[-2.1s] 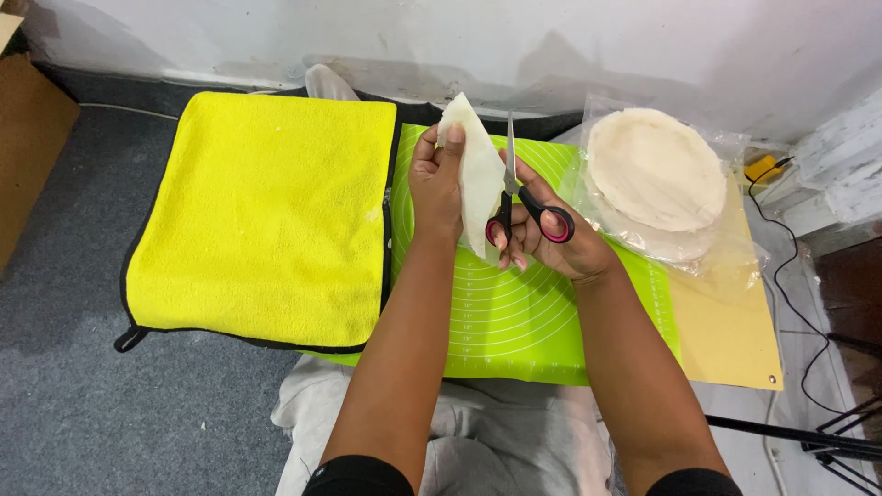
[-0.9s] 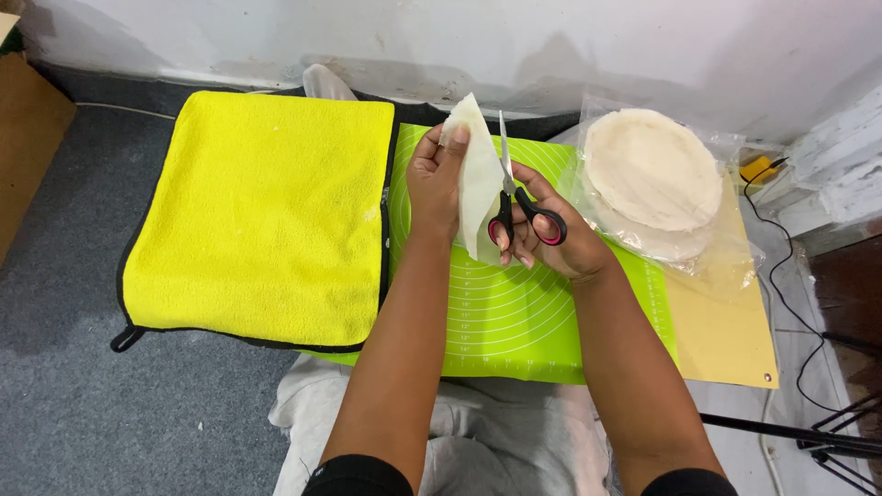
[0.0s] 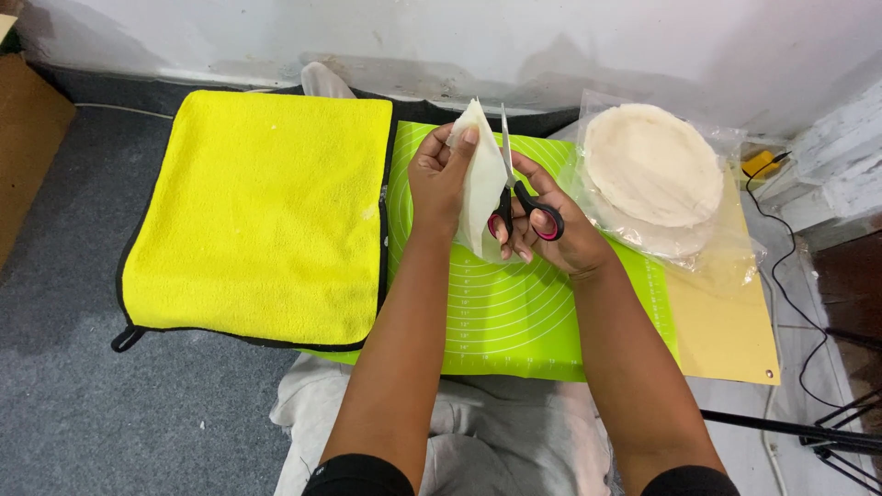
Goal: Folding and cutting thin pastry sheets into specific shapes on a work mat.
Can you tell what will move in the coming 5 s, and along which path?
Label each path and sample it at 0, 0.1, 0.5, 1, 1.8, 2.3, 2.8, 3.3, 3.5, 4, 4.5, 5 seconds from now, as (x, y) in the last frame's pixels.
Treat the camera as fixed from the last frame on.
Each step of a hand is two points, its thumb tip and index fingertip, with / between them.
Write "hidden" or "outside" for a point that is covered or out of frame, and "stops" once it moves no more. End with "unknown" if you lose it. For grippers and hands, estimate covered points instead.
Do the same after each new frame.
black and pink scissors: (513, 187) (511, 189) (507, 192) (513, 191) (521, 179) (519, 178) (592, 147) (555, 153) (537, 199) (532, 211) (532, 227) (532, 227)
small thin pastry piece: (484, 171) (484, 171) (482, 171) (484, 170) (495, 177) (493, 176) (503, 190) (448, 152) (453, 147) (475, 149) (529, 102) (490, 157)
left hand: (467, 133)/(462, 130) (464, 135)/(460, 132) (464, 134)/(459, 131) (463, 136)/(459, 133) (488, 142)/(479, 137) (479, 139)/(474, 134) (501, 161)/(496, 148) (418, 119)/(409, 102) (422, 126)/(390, 112) (454, 128)/(451, 117) (429, 121)/(449, 121) (454, 117)/(481, 116)
right hand: (537, 214)/(506, 152) (532, 217)/(507, 152) (522, 221)/(510, 156) (534, 219)/(509, 158) (531, 209)/(520, 142) (520, 213)/(520, 147) (611, 173)/(584, 123) (535, 186)/(569, 143) (536, 233)/(553, 203) (538, 217)/(546, 196) (553, 96)/(559, 95) (520, 164)/(511, 161)

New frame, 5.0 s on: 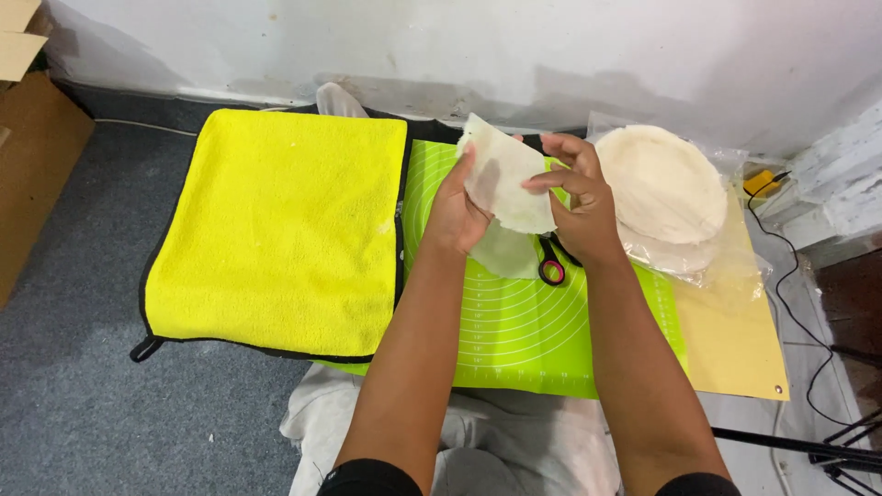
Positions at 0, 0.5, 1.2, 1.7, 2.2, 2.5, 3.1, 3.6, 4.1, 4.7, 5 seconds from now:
small thin pastry piece: (504, 175) (488, 169) (526, 179) (513, 180) (523, 178) (517, 171) (521, 185) (516, 191) (518, 196) (507, 196) (496, 183)
left hand: (469, 137)/(495, 136) (444, 148)/(472, 118) (476, 152)/(525, 158) (482, 159)/(528, 149) (502, 170)/(503, 138) (509, 168)/(496, 134) (502, 163)/(510, 155) (499, 158)/(503, 154) (510, 160)/(513, 156) (493, 156)/(495, 160) (471, 148)/(474, 155)
right hand: (534, 182)/(525, 180) (529, 189)/(538, 170) (566, 165)/(595, 145) (529, 184)/(533, 172) (544, 181)/(531, 170) (528, 189)/(534, 166) (547, 185)/(557, 155) (540, 190)/(555, 153) (537, 189)/(530, 183) (533, 188)/(529, 183) (522, 194)/(522, 158)

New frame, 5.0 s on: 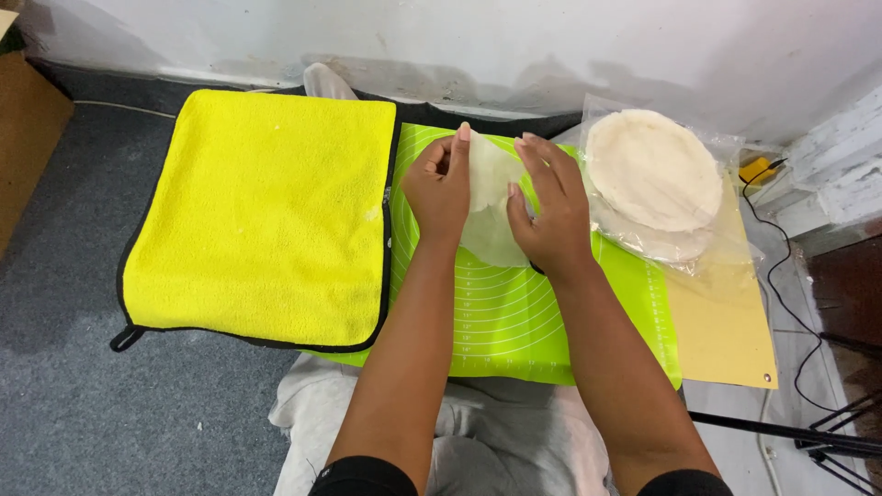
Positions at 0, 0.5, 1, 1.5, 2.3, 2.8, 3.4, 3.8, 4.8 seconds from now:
black and pink scissors: (536, 266) (536, 266) (536, 266) (536, 266) (537, 225) (539, 222) (540, 213) (518, 200) (532, 203)
small thin pastry piece: (488, 169) (494, 168) (510, 170) (507, 181) (481, 153) (479, 153) (492, 159) (496, 157) (462, 148)
left hand: (462, 133)/(465, 140) (451, 136)/(471, 126) (496, 145)/(498, 141) (495, 142)/(506, 151) (469, 142)/(469, 139) (464, 138)/(465, 140) (477, 144)/(480, 144) (483, 140)/(491, 129) (453, 135)/(452, 134)
right hand: (515, 182)/(514, 144) (514, 180)/(502, 162) (531, 173)/(527, 178) (537, 168)/(533, 160) (551, 256)/(559, 230) (556, 249)/(568, 226) (559, 241)/(573, 215) (523, 223)/(532, 188) (584, 220)/(518, 180)

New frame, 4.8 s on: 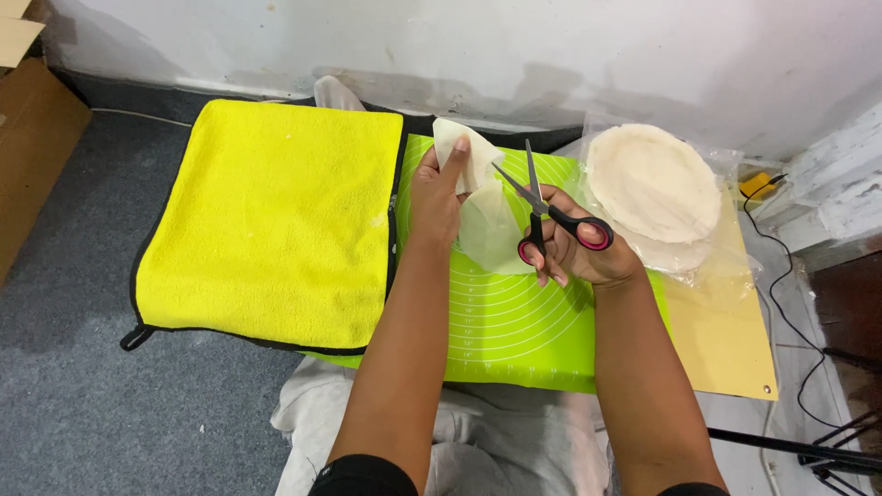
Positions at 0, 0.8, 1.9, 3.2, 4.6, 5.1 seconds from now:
small thin pastry piece: (471, 156) (493, 173) (491, 165) (499, 178) (508, 188) (506, 187)
left hand: (462, 142)/(461, 142) (502, 158)/(490, 146) (489, 160)/(485, 160) (498, 165)/(495, 169) (520, 181)/(512, 181) (518, 181)/(511, 180)
right hand: (590, 227)/(526, 187) (589, 222)/(527, 170) (568, 244)/(535, 185) (564, 241)/(532, 186) (558, 235)/(531, 174) (549, 239)/(532, 178)

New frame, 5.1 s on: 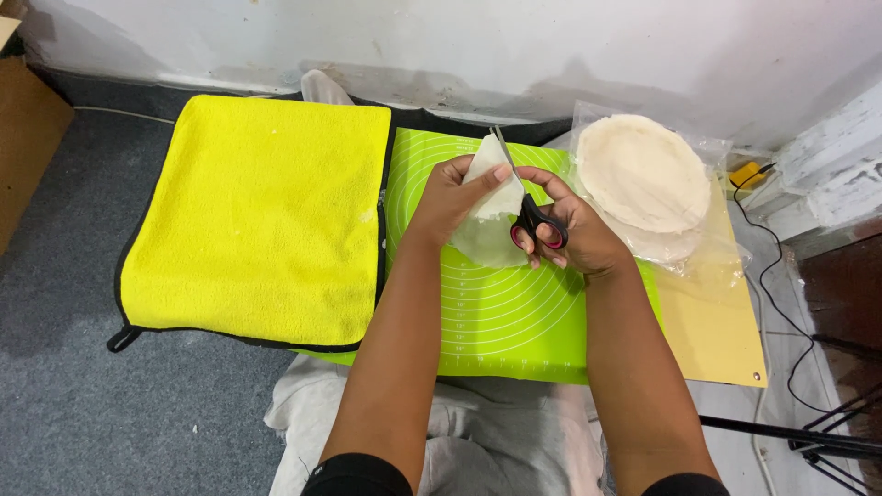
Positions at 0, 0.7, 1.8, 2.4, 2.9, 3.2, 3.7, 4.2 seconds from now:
black and pink scissors: (524, 198) (527, 206) (556, 257) stops
small thin pastry piece: (495, 179) (489, 174) (448, 139) (490, 155) (502, 169) (502, 169) (487, 171) (460, 184)
left hand: (507, 173)/(500, 172) (489, 158)/(487, 165) (437, 139)/(436, 130) (479, 156)/(491, 150) (486, 155)/(501, 159) (489, 156)/(500, 155) (451, 160)/(432, 140) (393, 254)/(375, 214)
right hand: (539, 231)/(520, 169) (527, 234)/(520, 175) (477, 207)/(494, 201) (516, 170)/(506, 159) (512, 155)/(515, 141) (514, 162)/(515, 152) (511, 165)/(513, 160) (486, 175)/(487, 167)

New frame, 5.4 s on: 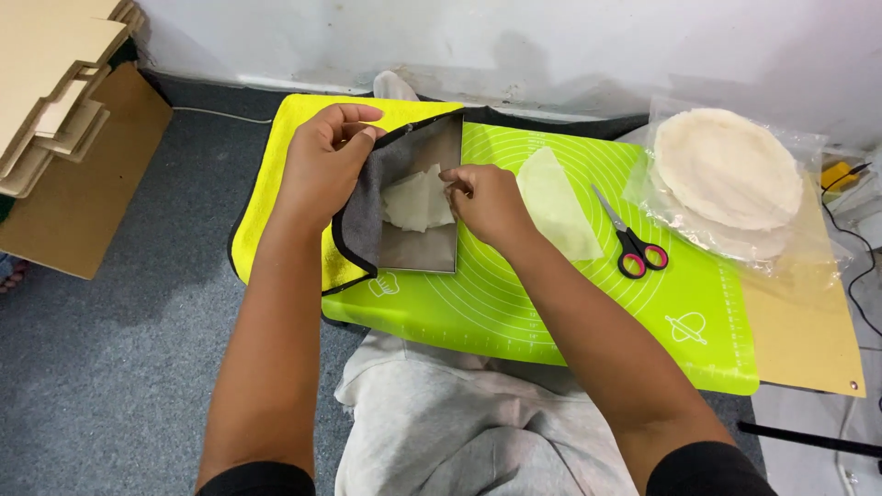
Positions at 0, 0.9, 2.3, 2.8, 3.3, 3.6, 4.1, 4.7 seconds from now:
larger thin pastry piece: (557, 207) (557, 207) (559, 114) (616, 144) (564, 132) (578, 127) (606, 131) (597, 132)
yellow towel with black trim: (310, 186) (352, 202) stops
left hand: (366, 133)/(378, 115) (419, 197)/(433, 192) (510, 125)/(510, 111) (558, 137)/(574, 144) (528, 140)/(544, 141) (536, 146)/(550, 149) (563, 147)/(583, 151) (560, 153)/(574, 156)
right hand: (456, 192)/(444, 177) (502, 166)/(496, 162) (579, 159)/(575, 141) (623, 145)/(613, 125) (547, 188)/(543, 183) (556, 187)/(556, 181) (573, 171)/(585, 169) (580, 168)/(592, 154)

